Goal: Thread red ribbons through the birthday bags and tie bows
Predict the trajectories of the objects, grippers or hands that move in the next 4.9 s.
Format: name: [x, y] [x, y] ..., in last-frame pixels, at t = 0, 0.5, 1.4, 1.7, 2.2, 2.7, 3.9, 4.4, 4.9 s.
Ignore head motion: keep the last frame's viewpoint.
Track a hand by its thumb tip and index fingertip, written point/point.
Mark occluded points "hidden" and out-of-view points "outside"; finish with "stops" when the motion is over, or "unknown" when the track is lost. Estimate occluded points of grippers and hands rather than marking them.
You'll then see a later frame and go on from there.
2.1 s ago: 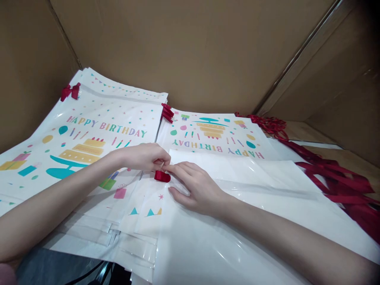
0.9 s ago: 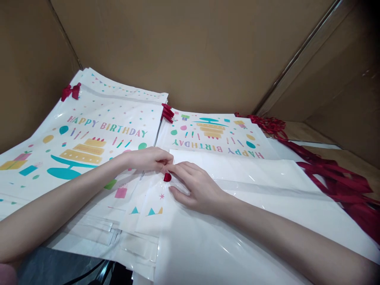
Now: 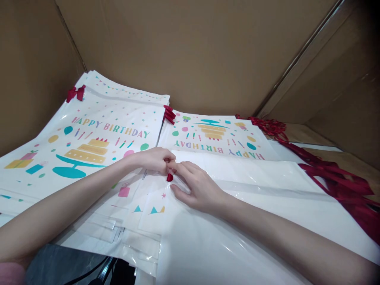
white plastic birthday bag: [246, 234] [237, 245] [233, 260] [225, 242] [229, 255] [230, 254] [232, 259] [230, 261] [230, 261]
red ribbon: [170, 177] [164, 176] [145, 175] [145, 175] outside outside hidden hidden hidden
left hand: [164, 173]/[165, 168] [166, 166]/[166, 166] [196, 191]/[193, 174] [194, 189]/[192, 172] [193, 189]/[192, 173] [192, 188]/[191, 173] [186, 198]/[186, 183] stops
right hand: [175, 186]/[166, 172] [171, 180]/[164, 170] unknown

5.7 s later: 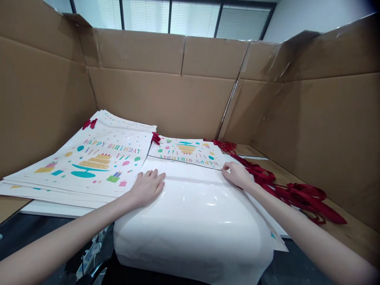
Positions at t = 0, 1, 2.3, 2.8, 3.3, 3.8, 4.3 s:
white plastic birthday bag: [193, 218] [190, 222] [190, 220] [191, 221] [174, 213] [163, 216] [162, 216]
red ribbon: hidden [143, 174] [145, 166] [144, 168] [244, 195] [245, 195] [238, 194]
left hand: [163, 182]/[165, 176] [145, 169]/[142, 165] [146, 164]/[147, 160] [148, 164]/[150, 161] [140, 165]/[137, 160] [137, 166]/[135, 162] [137, 170]/[133, 162]
right hand: [224, 170]/[225, 172] [223, 185]/[236, 184] [223, 185]/[236, 188] [223, 185]/[237, 188] [233, 184]/[240, 183] [244, 200]/[245, 196] [247, 198]/[247, 196]

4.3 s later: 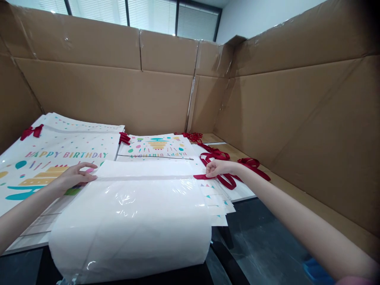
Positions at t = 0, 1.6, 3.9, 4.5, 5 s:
white plastic birthday bag: [137, 215] [136, 215] [150, 205] [155, 196] [155, 196]
red ribbon: [201, 177] [202, 177] hidden [111, 161] [111, 161]
red ribbon: hidden hidden [223, 163] [218, 154] [232, 148]
left hand: [101, 176]/[97, 169] [103, 175]/[97, 175] [120, 162]/[118, 156] [181, 173]/[182, 172] [209, 155]/[210, 154]
right hand: [208, 178]/[208, 176] [211, 178]/[210, 174] [181, 178]/[177, 165] [218, 160]/[217, 160] [234, 154]/[235, 156]

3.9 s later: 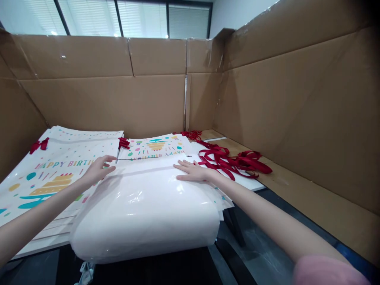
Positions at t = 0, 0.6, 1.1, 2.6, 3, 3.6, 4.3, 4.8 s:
white plastic birthday bag: [148, 206] [154, 197] stops
red ribbon: [218, 158] [214, 150] [226, 143] [154, 105] [133, 105] [161, 118] [171, 135] [174, 131]
left hand: [118, 167]/[117, 161] [178, 172]/[179, 172] [204, 152]/[206, 151] [154, 113]/[154, 122] [136, 122]/[136, 132] [104, 148]/[100, 156] [139, 150]/[138, 158] [146, 181]/[152, 168]
right hand: [178, 177]/[175, 164] [216, 156]/[215, 156] [230, 148]/[232, 151] [160, 108]/[152, 115] [150, 119]/[155, 127] [224, 102]/[225, 108] [135, 148]/[144, 158] [153, 141]/[157, 151]

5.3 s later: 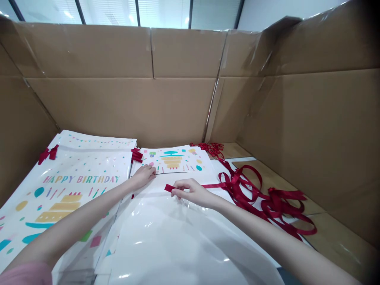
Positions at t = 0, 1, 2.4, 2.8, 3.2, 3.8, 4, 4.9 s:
thin metal threading rod: [166, 173] [115, 184] hidden [78, 198] [81, 207] [79, 198] [68, 198] hidden
red ribbon: [211, 186] [208, 186] [200, 189] [197, 194] [195, 195] [191, 196] [186, 194] [146, 192]
left hand: [156, 174]/[155, 175] [82, 198]/[78, 200] unknown
right hand: [172, 190]/[174, 198] [167, 173]/[167, 175] [162, 176]/[160, 182] [149, 186]/[146, 185] [144, 187]/[144, 173] [142, 188]/[141, 174] [142, 181]/[140, 179] [156, 147]/[160, 160]

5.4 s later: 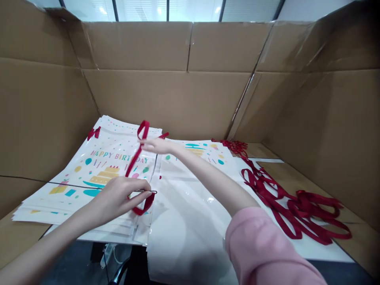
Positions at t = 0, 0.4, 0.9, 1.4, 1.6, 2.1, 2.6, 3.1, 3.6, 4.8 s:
white plastic birthday bag: [199, 218] [198, 216] [199, 210] [199, 210] [199, 211] [200, 211] [199, 212] [200, 212] [202, 211] [200, 209]
thin metal threading rod: [77, 186] [89, 178] [117, 166] [115, 162] [118, 162] [121, 156] [125, 171] [126, 169] [131, 170] [119, 174]
red ribbon: [135, 157] [147, 193] [130, 187] [128, 190] [128, 192] [132, 196] [125, 178] [136, 190] [131, 187] [122, 183]
left hand: [150, 193]/[148, 199] [154, 180]/[147, 187] [163, 174]/[156, 178] [162, 176]/[155, 179] [163, 175]/[155, 179] [161, 174]/[157, 173] [158, 174]/[160, 177] [157, 171]/[154, 175] [159, 177]/[156, 173] [94, 167]/[93, 171]
right hand: [142, 148]/[137, 141] [155, 171]/[159, 176] [165, 172]/[164, 175] [159, 175]/[160, 177] [159, 175]/[159, 177] [159, 173]/[158, 176] [161, 174]/[159, 177] [161, 172]/[160, 176] stops

